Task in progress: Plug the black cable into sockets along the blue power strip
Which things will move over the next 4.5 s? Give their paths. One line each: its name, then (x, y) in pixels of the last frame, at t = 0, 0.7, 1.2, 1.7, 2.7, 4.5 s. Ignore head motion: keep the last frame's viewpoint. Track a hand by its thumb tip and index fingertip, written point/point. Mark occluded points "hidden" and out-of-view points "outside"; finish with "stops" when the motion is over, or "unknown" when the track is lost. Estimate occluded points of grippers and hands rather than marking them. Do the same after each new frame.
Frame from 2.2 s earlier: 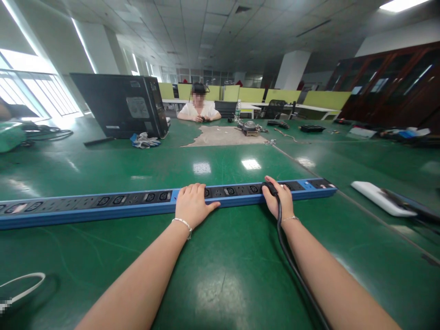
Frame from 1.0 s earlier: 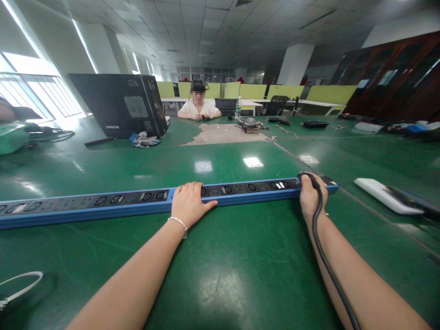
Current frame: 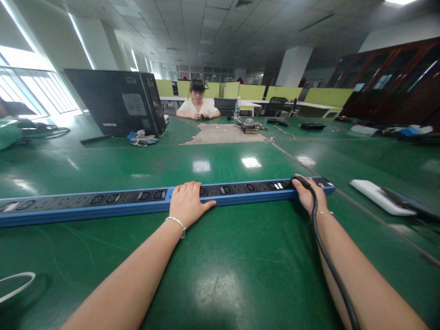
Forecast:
black power cable with plug: (300, 180) (300, 181) (300, 182) (302, 182) (316, 178) (319, 176)
right hand: (295, 181)/(294, 176) (295, 181)/(295, 176) (295, 182)/(294, 177) (297, 181)/(293, 179) (316, 178)/(311, 176) (319, 178)/(315, 174)

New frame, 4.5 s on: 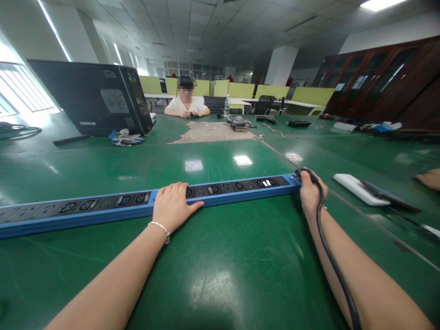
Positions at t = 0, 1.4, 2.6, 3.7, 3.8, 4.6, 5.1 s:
black power cable with plug: (305, 172) (289, 179) (257, 179) (256, 184) (256, 185) (256, 183) (246, 182)
right hand: (304, 174)/(301, 170) (283, 181)/(284, 175) (255, 177)/(252, 179) (251, 185)/(253, 179) (251, 185)/(253, 179) (250, 184)/(252, 179) (248, 179)/(244, 179)

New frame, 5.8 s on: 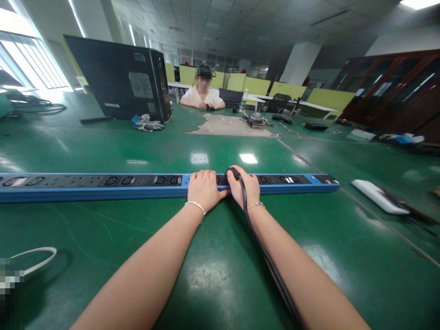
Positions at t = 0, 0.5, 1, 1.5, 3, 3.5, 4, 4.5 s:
black power cable with plug: (234, 172) (231, 174) (231, 176) (232, 180) (233, 186) (232, 187) (189, 173) (187, 178)
left hand: (225, 188)/(216, 176) (223, 186)/(215, 176) (223, 184)/(215, 176) (227, 186)/(230, 169) (228, 184)/(237, 176) (231, 181)/(239, 177) (192, 176)/(193, 170) (192, 180)/(195, 173)
right hand: (230, 172)/(229, 169) (228, 173)/(229, 172) (228, 176)/(231, 171) (229, 184)/(231, 174) (232, 190)/(233, 174) (227, 192)/(231, 175) (227, 195)/(226, 177) (227, 194)/(226, 177)

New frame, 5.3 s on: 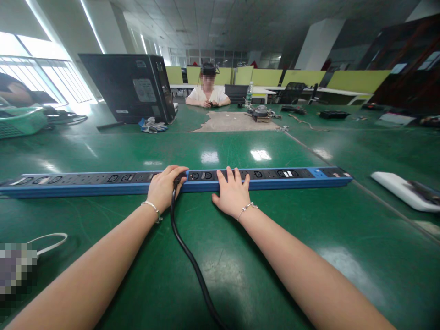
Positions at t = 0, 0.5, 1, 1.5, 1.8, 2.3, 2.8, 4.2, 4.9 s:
black power cable with plug: (180, 177) (180, 180) (134, 168) (140, 172) (140, 171) (133, 172) (133, 177) (134, 179) (173, 174)
left hand: (186, 179)/(188, 171) (185, 179)/(188, 173) (140, 169)/(140, 162) (144, 174)/(146, 167) (144, 173)/(145, 165) (138, 174)/(140, 166) (140, 178)/(144, 171) (142, 179)/(146, 169) (179, 175)/(180, 166)
right hand: (213, 194)/(217, 172) (192, 192)/(190, 173) (194, 192)/(189, 175) unknown

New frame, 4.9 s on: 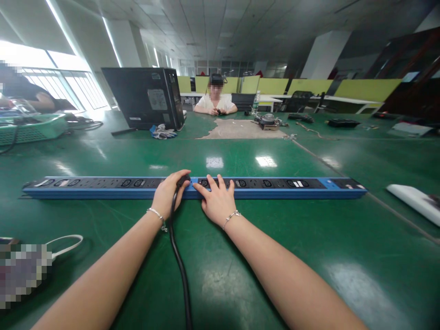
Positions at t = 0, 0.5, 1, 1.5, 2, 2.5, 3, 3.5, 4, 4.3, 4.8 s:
black power cable with plug: (184, 180) (189, 183) (190, 185) (190, 185) (189, 184) (227, 182) (230, 182) (231, 185) stops
left hand: (189, 181)/(190, 172) (195, 184)/(197, 175) (195, 185)/(198, 177) (195, 185)/(198, 178) (194, 184)/(196, 177) (231, 185)/(232, 176) (233, 183)/(235, 175) (235, 185)/(235, 177) (234, 186)/(236, 178) (234, 185)/(236, 177) (235, 187)/(239, 180)
right hand: (204, 199)/(195, 184) (203, 199)/(195, 184) (208, 198)/(204, 180) (231, 199)/(226, 181) (234, 199)/(230, 182) (234, 196)/(230, 182) (234, 195)/(230, 185) (238, 193)/(237, 181) (253, 198)/(249, 179) (253, 197)/(256, 178) (256, 197)/(260, 178)

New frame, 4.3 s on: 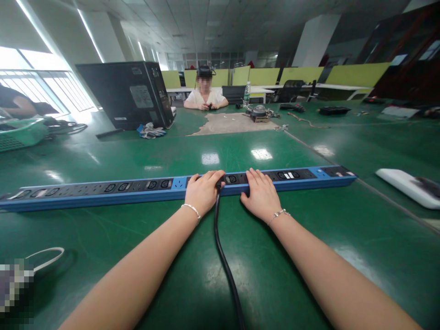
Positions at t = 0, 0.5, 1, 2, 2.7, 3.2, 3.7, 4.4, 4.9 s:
black power cable with plug: (220, 182) (222, 183) (222, 183) (221, 183) (242, 171) (276, 169) (280, 173) (278, 172) (276, 175)
left hand: (223, 181)/(225, 173) (224, 184)/(228, 176) (223, 183)/(227, 176) (221, 183)/(226, 176) (245, 175)/(245, 163) (279, 173)/(276, 166) (275, 173)/(273, 169) (233, 190)/(229, 175) (234, 190)/(229, 175)
right hand: (244, 192)/(246, 172) (247, 192)/(250, 172) (252, 192)/(249, 175) (253, 191)/(258, 170) (262, 190)/(266, 171) (270, 182)/(276, 160) (276, 177)/(272, 158) (271, 171)/(269, 166) (269, 174)/(271, 167)

